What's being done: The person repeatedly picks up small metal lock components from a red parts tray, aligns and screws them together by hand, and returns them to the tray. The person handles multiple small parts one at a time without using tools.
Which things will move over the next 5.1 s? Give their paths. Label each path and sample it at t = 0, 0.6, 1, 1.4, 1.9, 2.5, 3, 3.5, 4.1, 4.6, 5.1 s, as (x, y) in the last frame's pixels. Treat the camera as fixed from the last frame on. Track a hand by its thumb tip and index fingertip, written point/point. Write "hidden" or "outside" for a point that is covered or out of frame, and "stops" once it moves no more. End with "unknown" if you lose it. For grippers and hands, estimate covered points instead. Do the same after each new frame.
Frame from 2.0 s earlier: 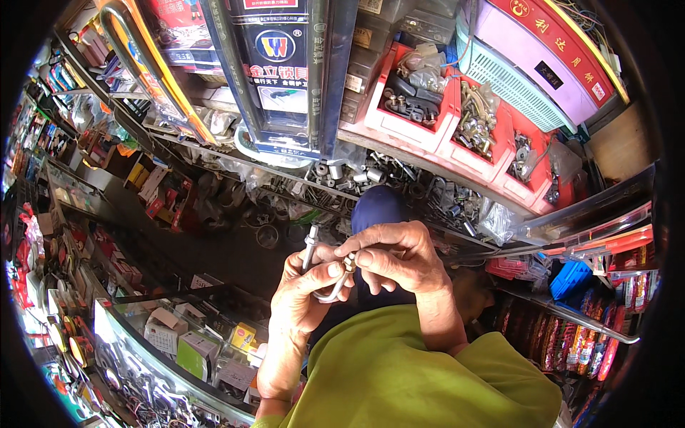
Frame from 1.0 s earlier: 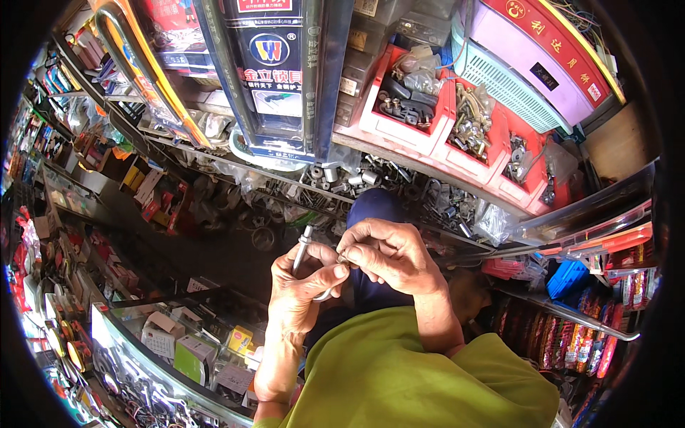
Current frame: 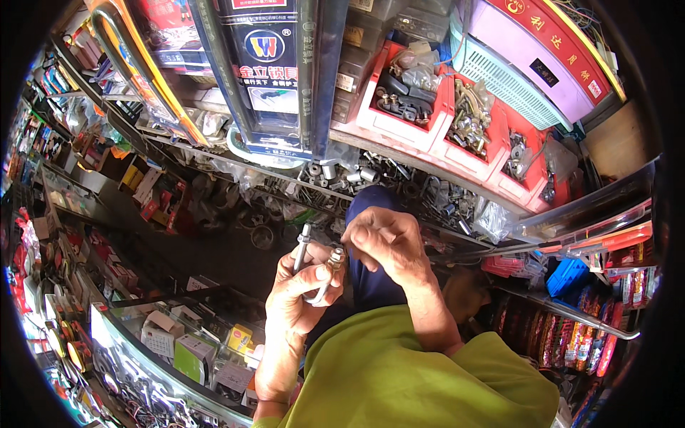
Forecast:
silver U-bolt: (309, 286) (313, 287) (316, 283) (318, 281) (317, 280) (318, 280) (311, 277) (313, 277) (317, 278) stops
brass-coloured nut: (335, 259) (339, 257) (342, 256) (345, 251) (345, 249) (344, 250) hidden hidden hidden (343, 259) (348, 257)
left hand: (321, 269)/(328, 265) (328, 268)/(330, 267) (326, 257)/(330, 256) (334, 263)/(331, 258) (334, 262)/(324, 265) (335, 263)/(325, 266) (329, 263)/(316, 261) (328, 266)/(321, 257) (335, 267)/(324, 263) stops
right hand: (349, 237)/(345, 241) (347, 252)/(339, 251) (350, 248)/(336, 242) (359, 244)/(340, 226) (355, 239)/(340, 225) (348, 239)/(338, 235) (339, 244)/(333, 242) (338, 245)/(329, 238) (345, 242)/(338, 244) (347, 240)/(341, 244) (345, 246)/(341, 244)

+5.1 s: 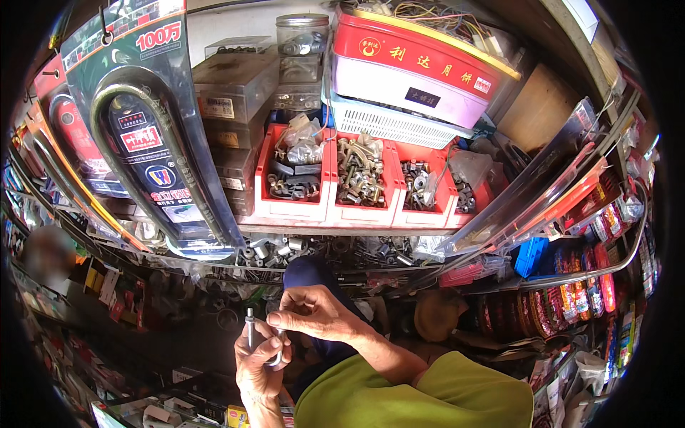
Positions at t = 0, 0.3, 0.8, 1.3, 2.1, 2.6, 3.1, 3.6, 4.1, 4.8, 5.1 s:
silver U-bolt: (265, 351) (265, 354) (268, 354) (261, 355) (273, 366) (272, 365) (269, 366) (264, 365) (255, 365) stops
brass-coloured nut: (280, 330) (281, 329) (283, 327) (273, 322) (296, 357) (291, 349) (289, 350) (283, 349) (270, 344) stops
silver hex nut: (249, 319) (249, 319) (248, 319) (234, 324) (264, 332) (259, 327) (257, 325) (249, 325) (233, 324) stops
left hand: (277, 341)/(268, 339) (276, 340)/(269, 342) (280, 340)/(272, 344) (273, 339)/(263, 341) (283, 353)/(279, 351) (235, 326)/(265, 350) (241, 328)/(262, 349) (232, 328)/(253, 347) (217, 330)/(244, 348) (222, 330)/(248, 335) (218, 338)/(244, 331)
right hand: (275, 321)/(274, 320) (286, 313)/(274, 320) (292, 303)/(282, 308) (280, 319)/(280, 314) (266, 321)/(260, 316) (274, 322)/(269, 312) (276, 318)/(271, 309) (277, 319)/(273, 318) (278, 324)/(276, 315) (272, 347)/(268, 338) (286, 332)/(272, 329)

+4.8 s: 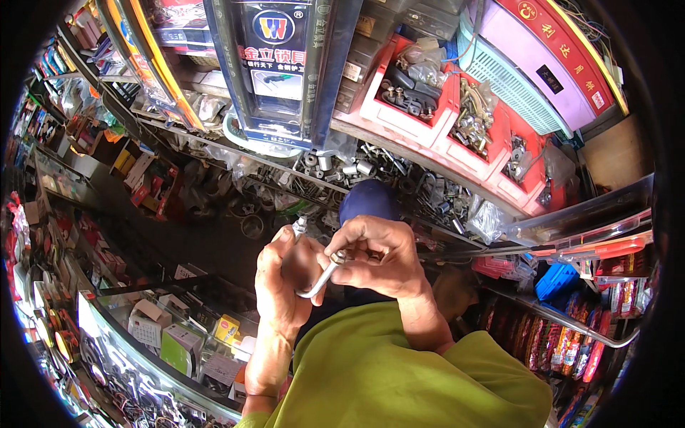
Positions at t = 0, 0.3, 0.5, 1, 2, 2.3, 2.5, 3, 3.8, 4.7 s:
silver U-bolt: (307, 281) (309, 283) (312, 288) (316, 295) (317, 299) (315, 300) (316, 299) (318, 299) (321, 300) (325, 291)
brass-coloured nut: (339, 257) (340, 259) (345, 273) (349, 287) (350, 296) (349, 295) (349, 295) (352, 295) (356, 293) (358, 282)
silver hex nut: (300, 228) (300, 229) (310, 234) (319, 242) (325, 247) (324, 245) (324, 246) (328, 246) (333, 246) hidden
left hand: (275, 232)/(303, 246) (272, 240)/(302, 240) (277, 246)/(308, 247) (299, 246)/(314, 266) (308, 248)/(316, 280) (306, 247)/(316, 278) (305, 247)/(315, 278) (309, 245)/(314, 279) (311, 249)/(318, 278) (315, 241)/(326, 270)
right hand: (337, 268)/(335, 256) (359, 254)/(342, 246) (337, 250)/(327, 233) (336, 247)/(332, 230) (337, 253)/(330, 237) (330, 253)/(330, 236) (335, 256)/(327, 238) (332, 265)/(320, 236) (336, 256)/(319, 232) (341, 242)/(326, 236)

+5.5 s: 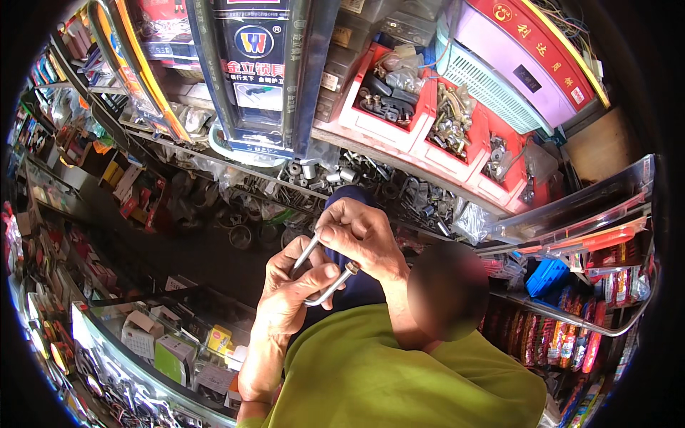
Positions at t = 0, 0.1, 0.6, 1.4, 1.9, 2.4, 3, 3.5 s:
silver U-bolt: (315, 284) (315, 282) (313, 278) (324, 283) (323, 282) (328, 279) (312, 270) (288, 278)
brass-coloured nut: (352, 267) (353, 265) (350, 264) (360, 274) (359, 275) (364, 278) (346, 259) (317, 250)
silver hex nut: (320, 232) (319, 231) (315, 236) hidden hidden (337, 244) (372, 208) (318, 243)
left hand: (333, 264)/(322, 268) (342, 275)/(324, 268) (347, 279)/(334, 262) (354, 288)/(348, 265) (356, 286)/(348, 263) (357, 290)/(350, 267) (345, 271)/(328, 268) (321, 265)/(293, 260)
right hand: (322, 232)/(319, 229) (323, 231)/(324, 231) (322, 236)/(327, 242) (324, 244)/(334, 248) (325, 239)/(329, 239) (338, 246)/(333, 240) (377, 209)/(362, 208) (336, 241)/(330, 236)

